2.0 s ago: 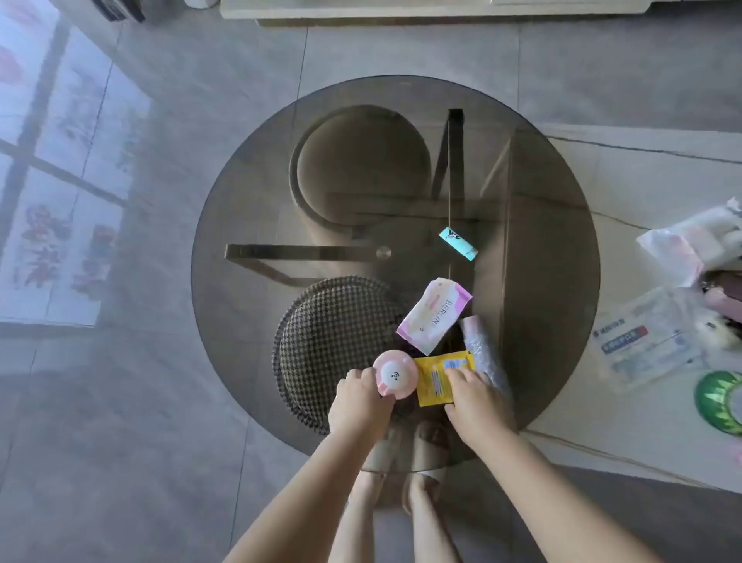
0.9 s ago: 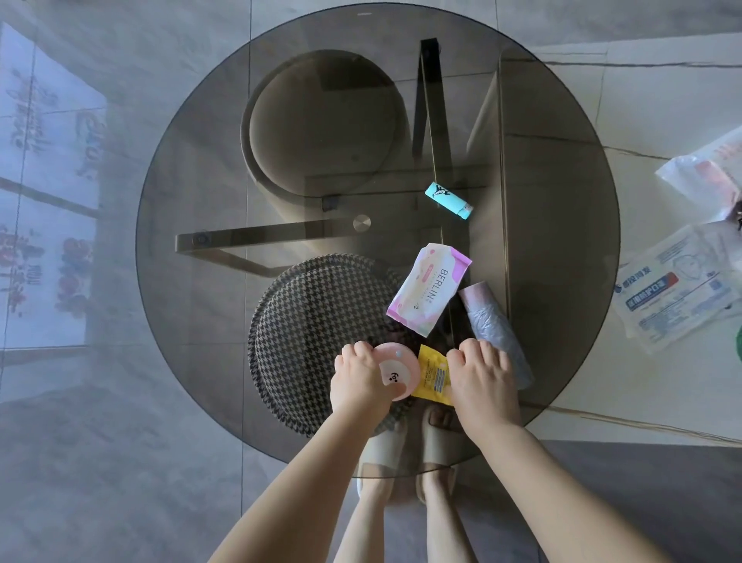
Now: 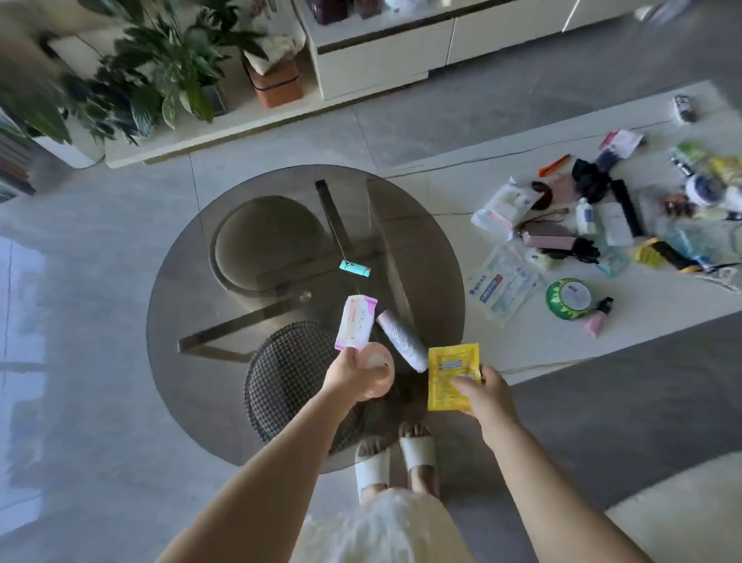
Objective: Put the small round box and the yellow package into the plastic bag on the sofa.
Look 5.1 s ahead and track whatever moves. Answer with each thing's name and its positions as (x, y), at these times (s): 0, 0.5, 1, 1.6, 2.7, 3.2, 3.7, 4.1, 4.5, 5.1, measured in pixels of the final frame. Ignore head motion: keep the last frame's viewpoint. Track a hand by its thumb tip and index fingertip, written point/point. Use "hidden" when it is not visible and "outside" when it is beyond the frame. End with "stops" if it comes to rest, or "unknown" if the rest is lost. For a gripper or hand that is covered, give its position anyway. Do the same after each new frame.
small pink round box: (374, 369) (507, 373) outside outside outside outside outside outside outside outside
flat yellow package: (453, 376) (610, 411) outside outside outside outside outside outside outside outside
left hand: (389, 368)/(367, 354) (528, 373)/(499, 352) outside outside outside outside outside outside outside outside
right hand: (454, 382)/(456, 374) (618, 426)/(632, 419) outside outside outside outside outside outside outside outside

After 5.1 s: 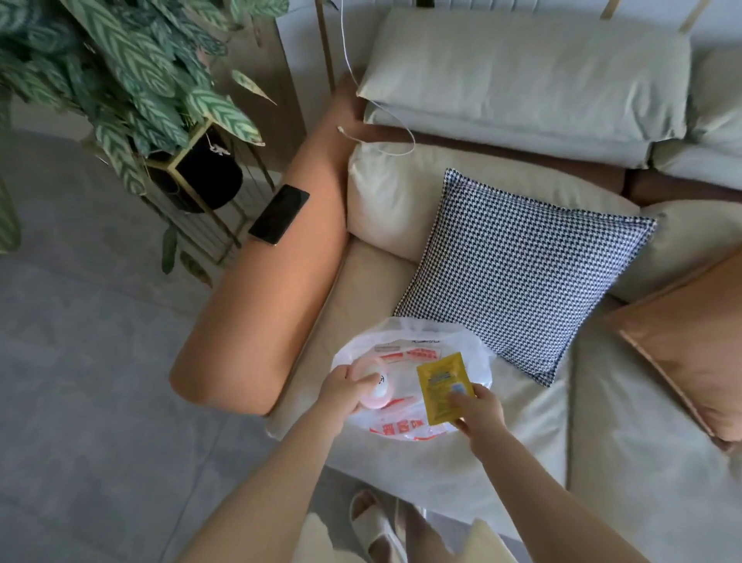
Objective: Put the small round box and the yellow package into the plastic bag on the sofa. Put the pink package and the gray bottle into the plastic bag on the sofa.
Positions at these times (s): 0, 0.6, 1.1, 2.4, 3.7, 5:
small pink round box: (372, 382) (386, 361) (397, 361) hidden hidden hidden
flat yellow package: (446, 389) (439, 374) (430, 370) (430, 370) hidden hidden
left hand: (378, 374)/(365, 370) (391, 346)/(373, 344) (392, 357)/(383, 348) outside outside outside
right hand: (452, 394)/(452, 388) (448, 353)/(451, 352) (443, 369)/(440, 356) outside outside outside

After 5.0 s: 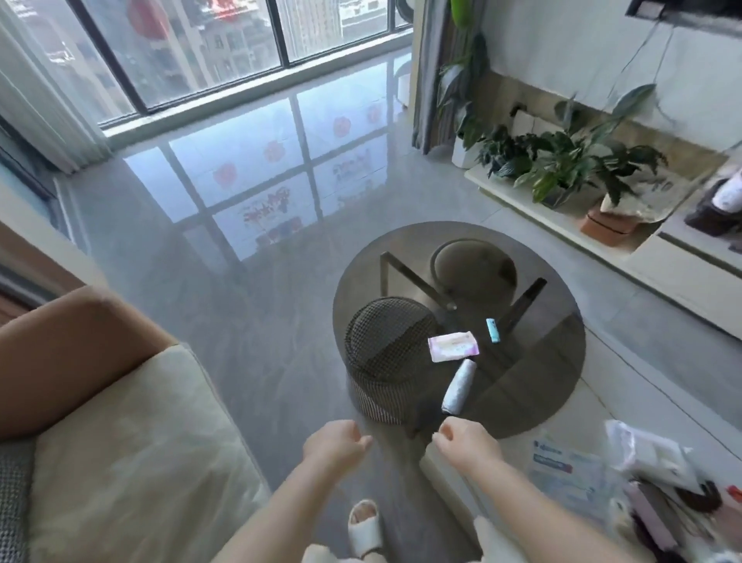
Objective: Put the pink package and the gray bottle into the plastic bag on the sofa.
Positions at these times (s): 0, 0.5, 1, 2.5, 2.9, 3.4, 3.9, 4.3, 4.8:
pink and white package: (453, 346) (453, 346) (453, 346) (472, 343) (486, 344) (485, 352) (509, 383) (573, 466) outside
gray bottle: (459, 387) (459, 387) (459, 387) (480, 380) (498, 382) (509, 393) (537, 423) (589, 561) outside
small teal stick pack: (493, 330) (493, 330) (493, 330) (493, 330) (497, 340) (505, 351) (514, 366) hidden hidden
left hand: (370, 432)/(356, 437) (404, 380)/(389, 392) (432, 346)/(421, 357) (465, 336)/(467, 332) (487, 330)/(499, 329) (480, 339)/(483, 339) (504, 375)/(501, 378) (557, 452)/(565, 452) outside
right hand: (436, 432)/(441, 443) (442, 393)/(442, 403) (472, 367)/(472, 377) (472, 374)/(482, 382) (495, 373)/(503, 381) (507, 384)/(511, 395) (539, 408)/(538, 420) (593, 537)/(579, 549) outside

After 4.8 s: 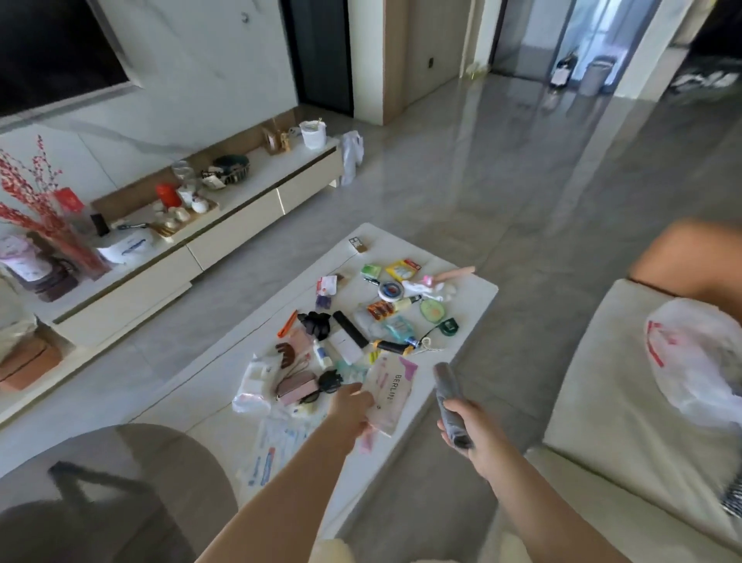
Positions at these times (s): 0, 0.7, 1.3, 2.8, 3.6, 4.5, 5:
pink and white package: (387, 392) (529, 305) (629, 294) (711, 349) (705, 355) (705, 355) hidden
gray bottle: (452, 405) (585, 340) (685, 335) outside outside hidden hidden
left hand: (369, 406)/(369, 388) (514, 298)/(516, 298) (617, 278)/(619, 279) (728, 317)/(732, 328) (739, 297)/(720, 302) (536, 245)/(521, 253) (465, 264)/(456, 277)
right hand: (441, 407)/(443, 404) (589, 337)/(583, 340) (691, 331)/(687, 336) outside outside (574, 242)/(573, 253) (492, 253)/(506, 254)

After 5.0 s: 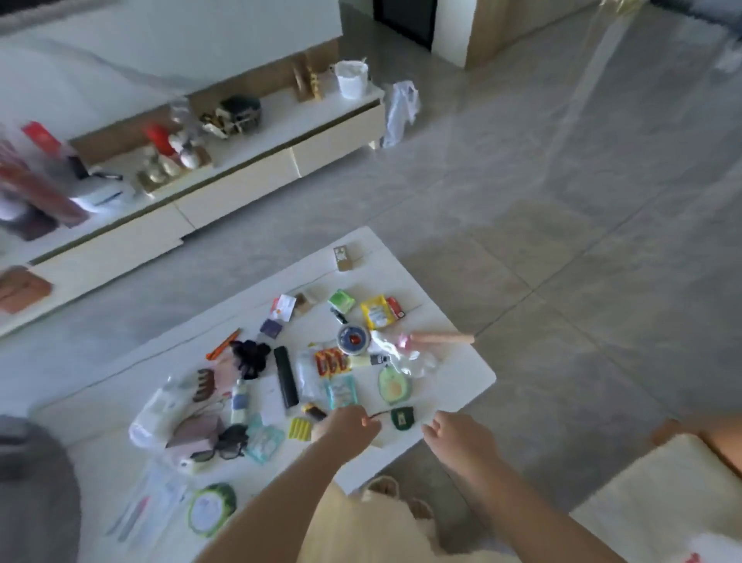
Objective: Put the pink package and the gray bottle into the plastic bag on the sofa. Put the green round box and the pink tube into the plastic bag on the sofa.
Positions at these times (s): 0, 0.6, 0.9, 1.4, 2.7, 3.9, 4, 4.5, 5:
green round box: (212, 508) (212, 508) (212, 508) (212, 508) (214, 514) (237, 468) (250, 470) (406, 523) outside
pink tube with black cap: hidden (252, 520) (252, 520) (252, 520) (250, 530) (290, 467) (305, 471) (482, 535) outside
left hand: (380, 421)/(368, 427) (287, 562)/outside outside outside (211, 508)/(190, 497) (230, 462)/(225, 462) (242, 460)/(239, 462) (411, 533)/(401, 507) outside
right hand: (426, 419)/(442, 438) (341, 499)/(357, 500) (275, 543)/(292, 535) outside (240, 508)/(258, 485) (289, 480)/(290, 485) (302, 493)/(297, 509) outside outside

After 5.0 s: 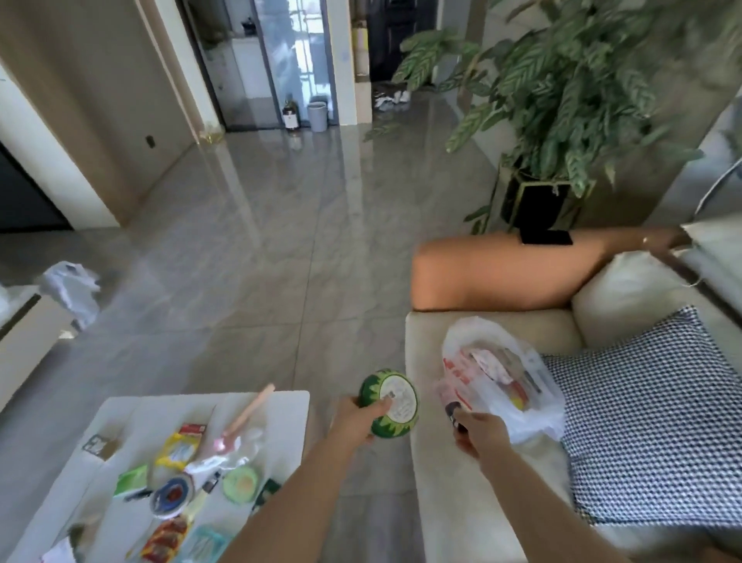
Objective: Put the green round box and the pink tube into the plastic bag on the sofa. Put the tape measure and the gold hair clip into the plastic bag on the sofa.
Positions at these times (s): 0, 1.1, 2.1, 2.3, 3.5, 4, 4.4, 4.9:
green round box: (388, 403) (486, 360) (521, 392) stops
pink tube with black cap: (450, 404) (519, 383) hidden hidden hidden hidden hidden hidden
dark green tape measure: (268, 492) (268, 492) (268, 492) (268, 492) (268, 492) (278, 495) (298, 453) (400, 382)
gold hair clip: (251, 547) (251, 547) (251, 547) (251, 547) (251, 547) (256, 541) (258, 496) (343, 402)
left hand: (393, 399)/(380, 399) (493, 349)/(479, 347) (421, 411)/(417, 417) (380, 451)/(378, 454) (248, 547)/(245, 529) (243, 539)/(246, 535) (246, 492)/(248, 494) (339, 396)/(335, 401)
right hand: (457, 417)/(457, 424) (523, 391)/(518, 399) (438, 413)/(440, 410) (397, 439)/(399, 437) (262, 502)/(263, 469) (271, 500)/(277, 477) (288, 461)/(296, 448) (388, 385)/(403, 379)

